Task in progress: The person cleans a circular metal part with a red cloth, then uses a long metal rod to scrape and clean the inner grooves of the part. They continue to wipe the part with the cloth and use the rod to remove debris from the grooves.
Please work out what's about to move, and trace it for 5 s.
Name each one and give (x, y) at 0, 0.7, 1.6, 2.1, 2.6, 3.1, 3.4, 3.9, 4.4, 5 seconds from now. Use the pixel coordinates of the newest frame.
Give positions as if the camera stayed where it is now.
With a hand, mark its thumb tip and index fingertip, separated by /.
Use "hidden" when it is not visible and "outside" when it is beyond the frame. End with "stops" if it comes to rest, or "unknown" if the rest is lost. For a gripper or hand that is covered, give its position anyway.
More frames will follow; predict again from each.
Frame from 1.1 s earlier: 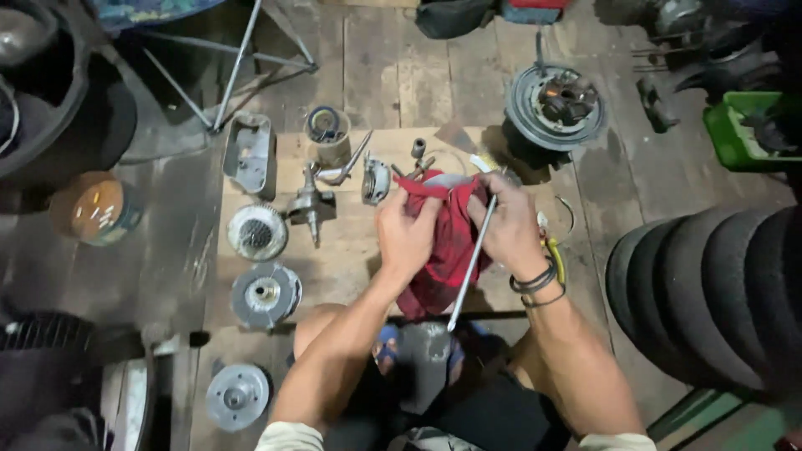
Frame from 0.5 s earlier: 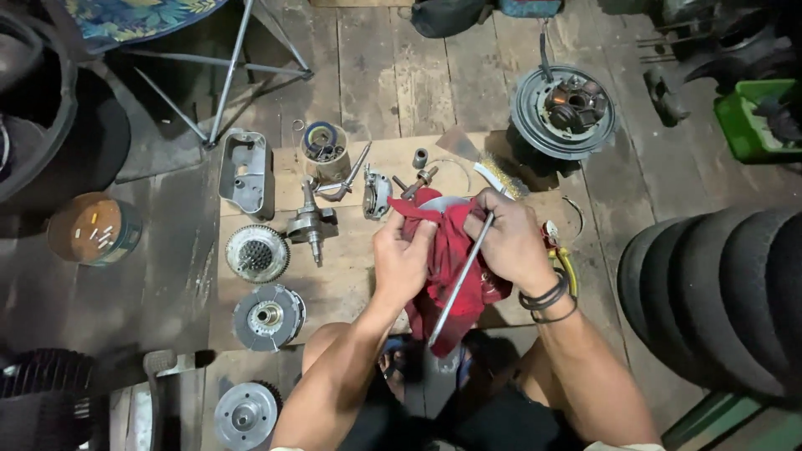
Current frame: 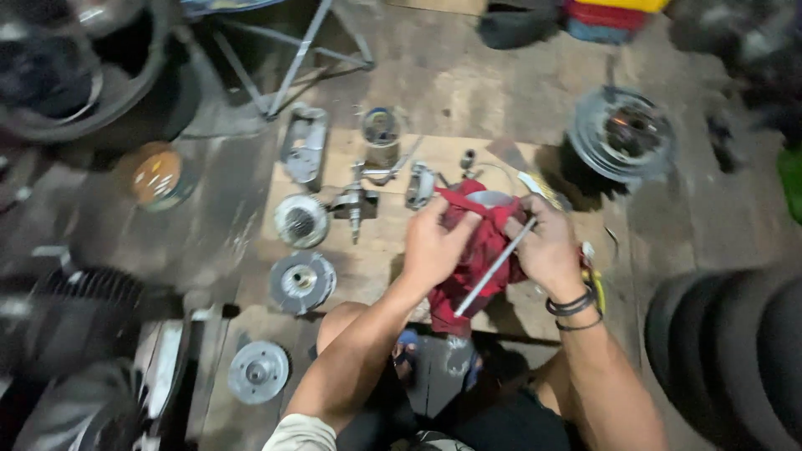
red cloth: (474, 259) (483, 265) (475, 266) (475, 268) (469, 267) (468, 267) (469, 265) (458, 271) (445, 266) (468, 275)
circular metal plate: (489, 209) (479, 214) (474, 214) (471, 215) (466, 214) (463, 214) (460, 210) (446, 223) (426, 222) (462, 220)
long metal rod: (495, 267) (484, 268) (476, 266) (499, 272) (475, 266) (467, 265) (468, 257) (470, 264) (454, 265) (491, 285)
left hand: (481, 219)/(471, 211) (470, 223)/(453, 232) (463, 226)/(453, 232) (453, 223)/(455, 220) (462, 226)/(454, 211) (446, 220)/(442, 217) (442, 221)/(441, 213) (429, 245)/(419, 249) (423, 241)/(408, 237) (439, 213)/(440, 226)
right hand: (503, 225)/(510, 219) (499, 225)/(500, 218) (487, 228)/(492, 216) (493, 232)/(485, 218) (480, 228)/(482, 219) (474, 227)/(479, 215) (470, 221)/(470, 207) (469, 226)/(462, 210) (451, 226)/(442, 218) (479, 239)/(469, 220)

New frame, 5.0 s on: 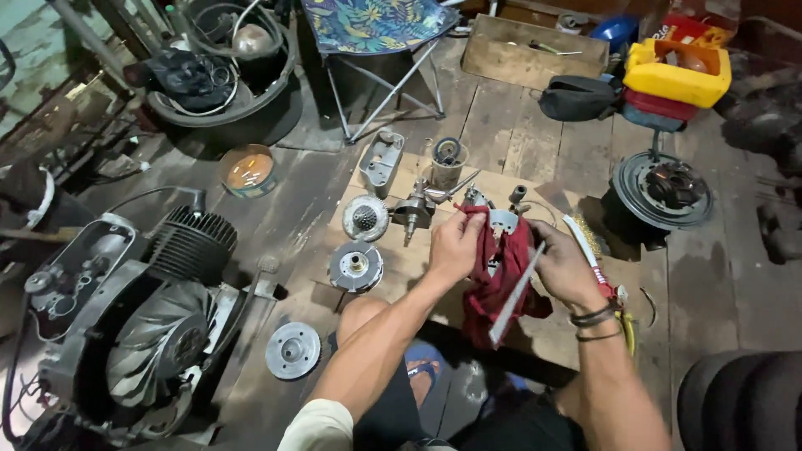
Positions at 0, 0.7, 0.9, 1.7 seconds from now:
red cloth: (499, 278) (496, 273) (497, 274) (483, 275)
circular metal plate: (501, 229) (497, 227) (498, 231) (476, 217)
long metal rod: (518, 292) (493, 268) (510, 270) (571, 285)
left hand: (484, 217)/(482, 231) (485, 222)/(482, 220) (491, 237)/(488, 223) (447, 207)/(452, 202)

